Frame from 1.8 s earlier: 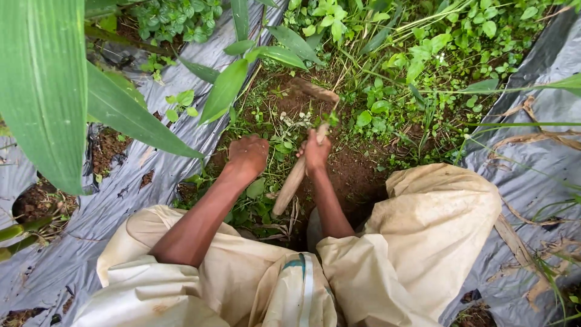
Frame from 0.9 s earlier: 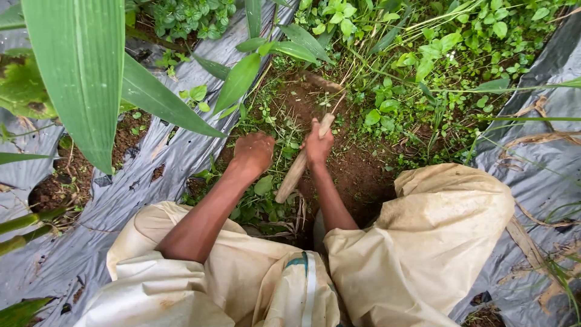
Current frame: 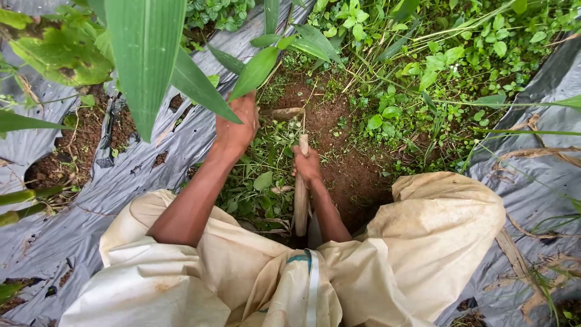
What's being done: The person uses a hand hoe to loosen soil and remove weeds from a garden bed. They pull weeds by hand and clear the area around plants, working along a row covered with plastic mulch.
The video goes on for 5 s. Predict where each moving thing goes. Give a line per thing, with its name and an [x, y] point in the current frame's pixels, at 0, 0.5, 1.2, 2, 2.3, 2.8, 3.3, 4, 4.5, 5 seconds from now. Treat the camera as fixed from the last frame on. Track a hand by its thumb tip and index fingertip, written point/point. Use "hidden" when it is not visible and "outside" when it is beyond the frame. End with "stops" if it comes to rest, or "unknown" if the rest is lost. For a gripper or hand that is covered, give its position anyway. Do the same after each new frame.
hand hoe with wooden handle: [303, 145] [304, 149] [330, 139] [357, 142] [416, 162] [369, 188] [339, 171] [357, 171] [342, 162] [326, 167]
left hand: [267, 112]/[258, 107] [269, 129]/[268, 115] [267, 165]/[273, 147] [258, 125]/[258, 128] [294, 133]/[295, 131] [346, 165]/[352, 154] [354, 138]/[368, 136] [333, 150]/[332, 139] [329, 151]/[322, 145] [296, 155]/[295, 155]
right hand: [294, 147]/[293, 152] [296, 159]/[298, 158] [318, 137]/[315, 141] [346, 132]/[342, 137] [415, 147]/[405, 147] [369, 176]/[361, 178] [335, 165]/[327, 167] [353, 163]/[347, 164] [338, 156]/[332, 157] [323, 161]/[317, 163]

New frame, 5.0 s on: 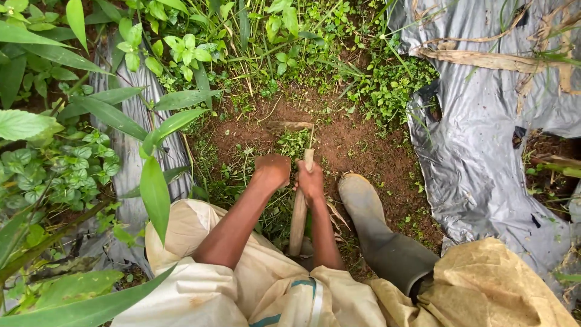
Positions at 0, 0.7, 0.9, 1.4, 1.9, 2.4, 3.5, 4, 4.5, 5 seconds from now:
hand hoe with wooden handle: [309, 160] [324, 168] [317, 177] [342, 192] [372, 169] [349, 145] [372, 142] [399, 124] [391, 133] [392, 143]
left hand: [279, 177]/[279, 176] [283, 170]/[292, 162] [274, 163]/[283, 147] [321, 168]/[317, 165] [303, 178]/[304, 154] [289, 192]/[290, 193] [312, 130]/[314, 142] [327, 122]/[322, 126] [368, 88]/[376, 77] [323, 129]/[319, 125]
right hand: [301, 159]/[299, 164] [315, 169]/[311, 178] [305, 182]/[306, 190] [333, 203]/[334, 205] [362, 175]/[360, 174] [339, 141]/[335, 151] [367, 138]/[365, 142] [391, 118]/[393, 123] [385, 124]/[380, 131] [383, 140]/[381, 143]

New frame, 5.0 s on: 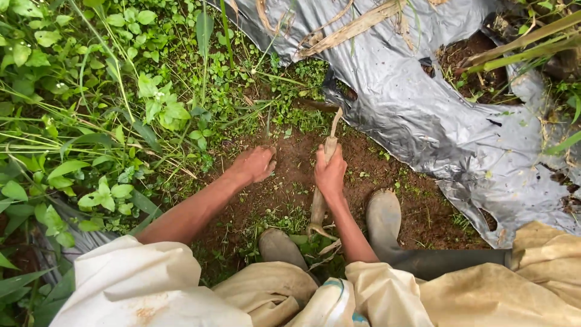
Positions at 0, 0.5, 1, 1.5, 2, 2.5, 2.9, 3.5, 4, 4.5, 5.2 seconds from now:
hand hoe with wooden handle: [330, 149] [329, 159] [326, 156] [364, 151] [339, 159] [340, 157] [333, 157] [326, 165] [310, 137] [308, 132] [315, 139]
left hand: [272, 169]/[267, 167] [266, 173]/[263, 172] [271, 167]/[270, 163] [331, 122]/[326, 112] [299, 133]/[302, 130] [296, 135]/[294, 140] [273, 145]/[273, 158] [280, 172]/[279, 170] [288, 148]/[285, 138] [271, 128]/[264, 129] [277, 140]/[276, 148]
right hand: [321, 152]/[321, 154] [322, 158]/[322, 161] [319, 155]/[319, 156] [353, 150]/[351, 155] [332, 156]/[332, 158] [331, 154]/[330, 155] [325, 159]/[324, 159] [319, 168]/[319, 169] [306, 140]/[307, 142] [301, 135]/[305, 134] [307, 146]/[310, 146]

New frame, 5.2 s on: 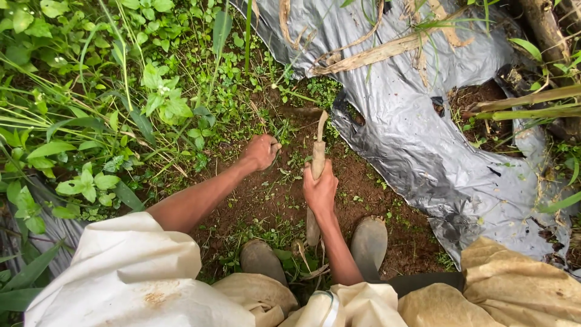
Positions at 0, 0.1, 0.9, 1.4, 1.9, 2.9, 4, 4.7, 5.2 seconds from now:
hand hoe with wooden handle: [318, 156] [326, 152] [322, 161] [335, 154] [325, 175] [348, 187] [339, 151] [343, 150] [332, 164]
left hand: [278, 149]/[275, 157] [275, 150]/[274, 157] [270, 169]/[262, 175] [270, 174]/[262, 179] [298, 124]/[296, 120] [362, 88]/[358, 79] [355, 84]/[355, 82] [305, 114]/[303, 128] [290, 168]/[285, 169]
right hand: [309, 163]/[312, 163] [312, 158]/[316, 159] [312, 168]/[316, 167] [320, 160]/[325, 160] [311, 176]/[313, 177] [328, 185]/[331, 184] [324, 154]/[328, 153] [328, 150]/[329, 152] [320, 163]/[322, 164]

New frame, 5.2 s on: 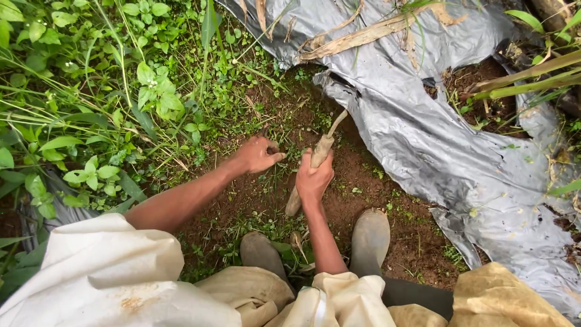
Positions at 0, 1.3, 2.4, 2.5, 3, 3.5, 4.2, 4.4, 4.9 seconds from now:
hand hoe with wooden handle: [321, 151] [322, 146] [312, 156] [315, 158] [317, 157] [309, 155] [343, 155] [308, 153] [310, 159]
left hand: [279, 156]/[276, 157] [268, 162]/[259, 172] [262, 171]/[255, 174] [263, 172]/[255, 175] [263, 172]/[254, 175] [284, 138]/[272, 110] [262, 157]/[264, 147] [262, 186]/[271, 168] [254, 149]/[255, 136]
right hand: [309, 150]/[311, 152] [308, 154]/[314, 151] [303, 165]/[310, 161] [303, 163]/[310, 159] [304, 163]/[307, 162] [299, 168]/[303, 167] [325, 165]/[330, 164] [297, 155]/[303, 155] [298, 163]/[302, 164]

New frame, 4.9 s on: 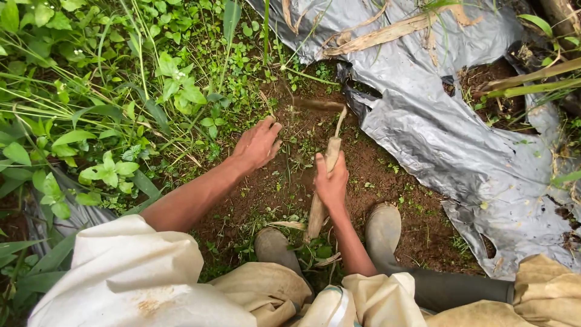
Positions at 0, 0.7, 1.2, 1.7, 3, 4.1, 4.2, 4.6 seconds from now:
hand hoe with wooden handle: [331, 153] [325, 138] [329, 151] [322, 149] [330, 148] [335, 164] [334, 157] [306, 166]
left hand: [274, 143]/[274, 130] [274, 162]/[274, 153] [275, 170]/[280, 160] [268, 147]/[269, 138] [261, 164]/[256, 163] [273, 153]/[273, 141] [268, 157]/[268, 146] [271, 182]/[266, 179]
right hand: [320, 157]/[323, 157] [316, 144]/[320, 145] [317, 154]/[319, 157] [312, 155]/[312, 156] [317, 156]/[317, 157] [324, 174]/[327, 173] [323, 166]/[326, 167] [293, 167]/[294, 171]

